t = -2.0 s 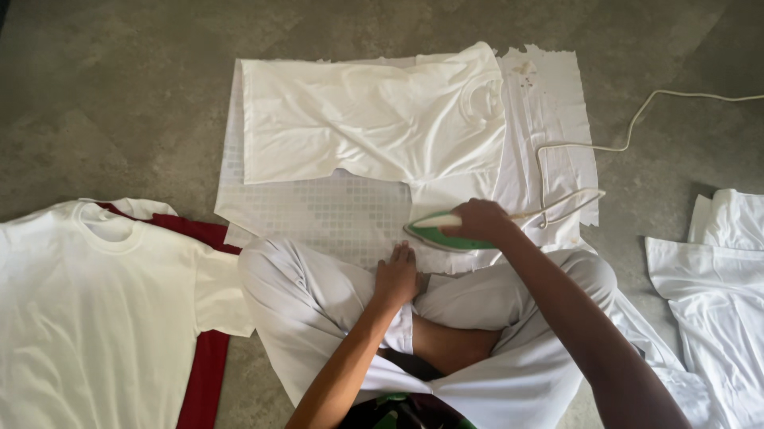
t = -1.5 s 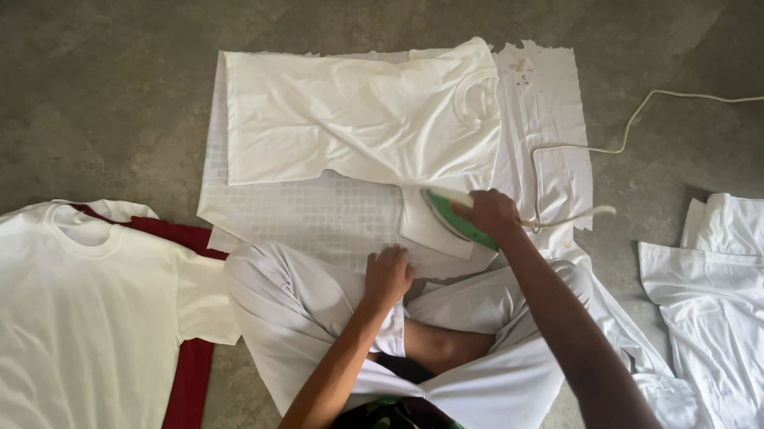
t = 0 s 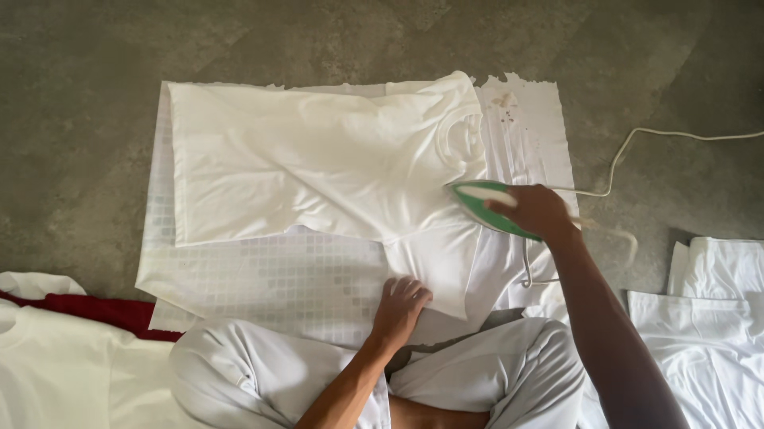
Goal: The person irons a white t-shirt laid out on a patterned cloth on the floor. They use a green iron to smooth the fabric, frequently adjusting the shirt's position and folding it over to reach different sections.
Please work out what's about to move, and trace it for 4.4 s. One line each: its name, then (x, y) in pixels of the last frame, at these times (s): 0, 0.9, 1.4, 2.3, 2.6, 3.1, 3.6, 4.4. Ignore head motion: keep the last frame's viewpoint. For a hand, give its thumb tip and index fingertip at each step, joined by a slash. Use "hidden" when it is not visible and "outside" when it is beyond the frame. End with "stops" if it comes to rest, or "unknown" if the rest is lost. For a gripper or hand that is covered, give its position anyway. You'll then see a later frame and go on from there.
green and white iron: (497, 207) (448, 201) (473, 198) (465, 191) (460, 191) (478, 197) (407, 203) (330, 227)
white t-shirt: (334, 167) (334, 167) (334, 167) (334, 167) (334, 167) (334, 167) (334, 167) (314, 176)
left hand: (421, 305)/(426, 303) (390, 333)/(411, 320) (395, 326)/(410, 321) (394, 324)/(411, 317) (392, 323)/(409, 316) (417, 338)/(422, 327) (208, 223)/(181, 227) (167, 246)/(159, 241)
right hand: (483, 201)/(504, 201) (434, 193)/(464, 199) (462, 180)/(487, 195) (453, 165)/(476, 184) (454, 159)/(474, 184) (473, 165)/(495, 183) (391, 178)/(421, 195) (308, 215)/(342, 209)

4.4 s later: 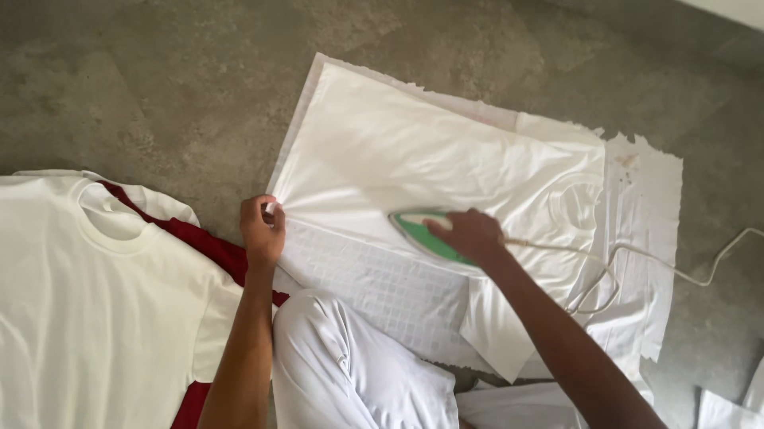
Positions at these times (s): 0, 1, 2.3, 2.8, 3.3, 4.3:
green and white iron: (436, 236) (470, 248) (489, 253) (496, 242) (368, 224) (353, 171)
left hand: (276, 206)/(270, 199) (268, 210)/(269, 201) (278, 214)/(284, 209) (278, 213)/(282, 207) (259, 208)/(255, 194) (260, 212)/(263, 199)
right hand: (424, 219)/(447, 222) (464, 255)/(482, 241) (477, 255)/(491, 238) (489, 250)/(501, 234) (352, 225)/(375, 215) (334, 145)/(365, 153)

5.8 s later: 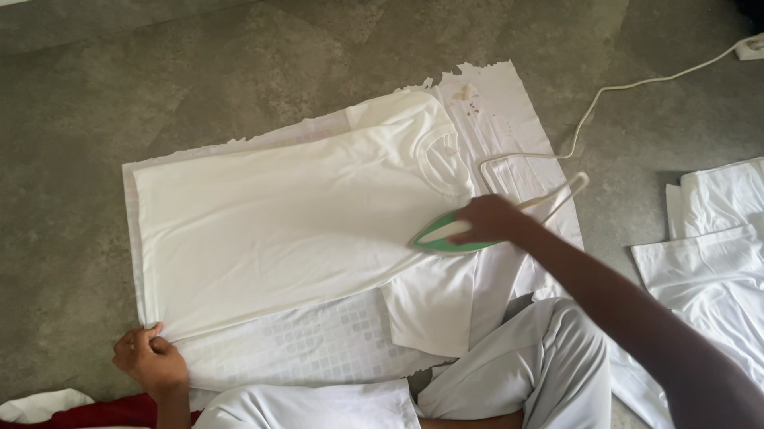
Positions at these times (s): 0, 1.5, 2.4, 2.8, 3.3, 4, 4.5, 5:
green and white iron: (455, 234) (432, 177) (488, 168) (458, 161) (450, 158) (481, 159) (434, 185) (466, 197)
left hand: (148, 347)/(160, 331) (411, 237)/(386, 195) stops
right hand: (449, 243)/(451, 222) (427, 155)/(424, 138) (478, 144)/(476, 125) (457, 134)/(453, 119) (448, 134)/(447, 119) (482, 131)/(479, 116) (430, 165)/(424, 149) (466, 176)/(459, 158)

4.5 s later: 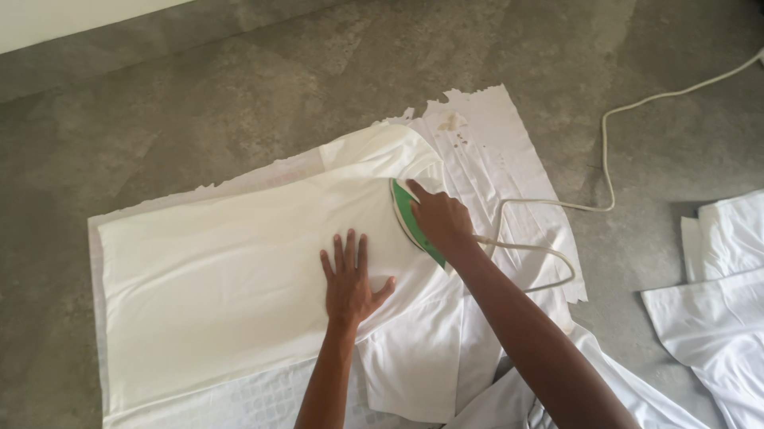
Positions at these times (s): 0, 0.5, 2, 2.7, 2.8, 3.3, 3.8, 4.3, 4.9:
green and white iron: (419, 222) (459, 233) (633, 179) (627, 183) stops
white t-shirt: (281, 274) (281, 274) (281, 274) (287, 269) (292, 269) (296, 232) (303, 267) (359, 385) (345, 293)
left hand: (392, 280)/(364, 237) (391, 279)/(365, 237) (433, 415)/(429, 388) (422, 395)/(416, 395) (400, 404)/(390, 370) (174, 361)/(175, 359) outside/(175, 407) (175, 357)/(177, 344) (211, 340)/(163, 341)
right hand: (412, 204)/(407, 185) (452, 214)/(445, 193) (614, 207)/(625, 197) (418, 413)/(395, 348) (414, 369)/(390, 347) (404, 299)/(384, 238) (483, 324)/(468, 293) (425, 295)/(447, 242) (445, 263)/(468, 239)

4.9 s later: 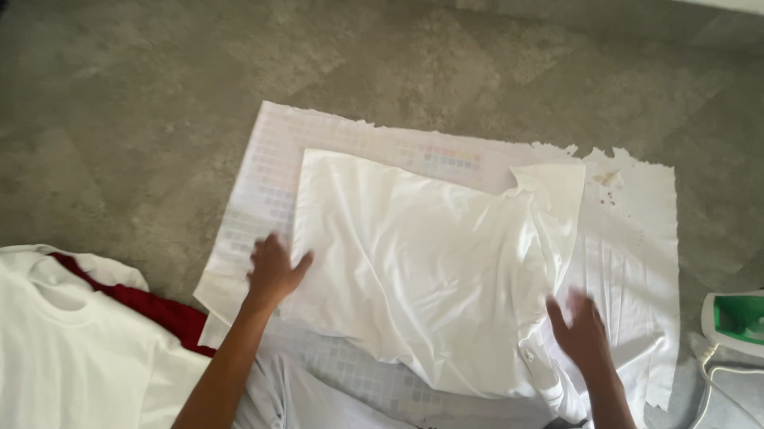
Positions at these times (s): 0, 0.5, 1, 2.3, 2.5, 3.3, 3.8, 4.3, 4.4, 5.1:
white t-shirt: (430, 276) (440, 259) (437, 263) (424, 304) (409, 301) (409, 293) (406, 301) (410, 315) (413, 298) (413, 298)
left hand: (313, 253)/(271, 233) (309, 258)/(282, 271) (319, 272)/(305, 280) (285, 293)/(280, 274) (423, 410)/(435, 361) (299, 239)/(268, 219) (273, 236)/(273, 241) (244, 288)/(231, 290) (246, 268)/(231, 259) (312, 207)/(308, 180)
right hand: (548, 300)/(573, 291) (546, 363)/(551, 343) (548, 378)/(551, 340) (546, 406)/(549, 388) (504, 401)/(560, 398) (553, 302)/(577, 297) (530, 341)/(550, 324) (566, 369)/(585, 360) (571, 335)/(590, 329) (528, 231)/(548, 210)

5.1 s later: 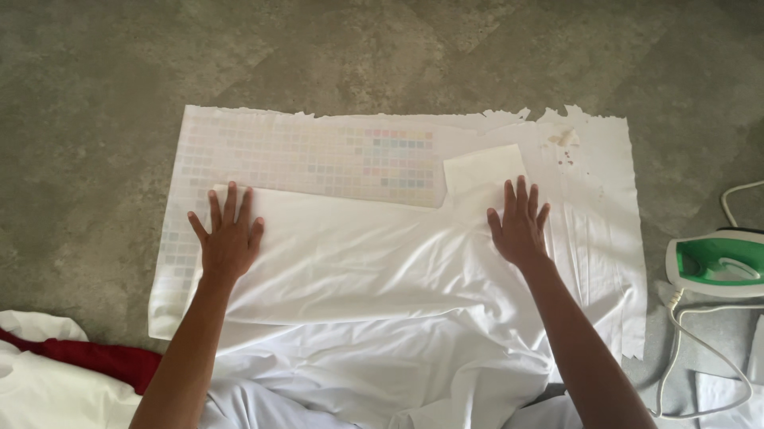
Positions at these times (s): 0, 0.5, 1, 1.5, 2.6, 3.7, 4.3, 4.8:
green and white iron: (720, 263) (720, 263) (720, 263) (730, 265) (481, 233) (503, 181) (484, 241) (479, 240)
left hand: (258, 221)/(249, 192) (297, 245)/(286, 211) (392, 314)/(392, 276) (385, 307)/(378, 273) (384, 329)/(374, 298) stops
right hand: (490, 211)/(507, 185) (474, 236)/(494, 203) (546, 303)/(566, 279) (700, 286)/(722, 291) (461, 224)/(488, 224) (499, 141)/(521, 162) (466, 232)/(496, 240) (457, 227)/(482, 228)

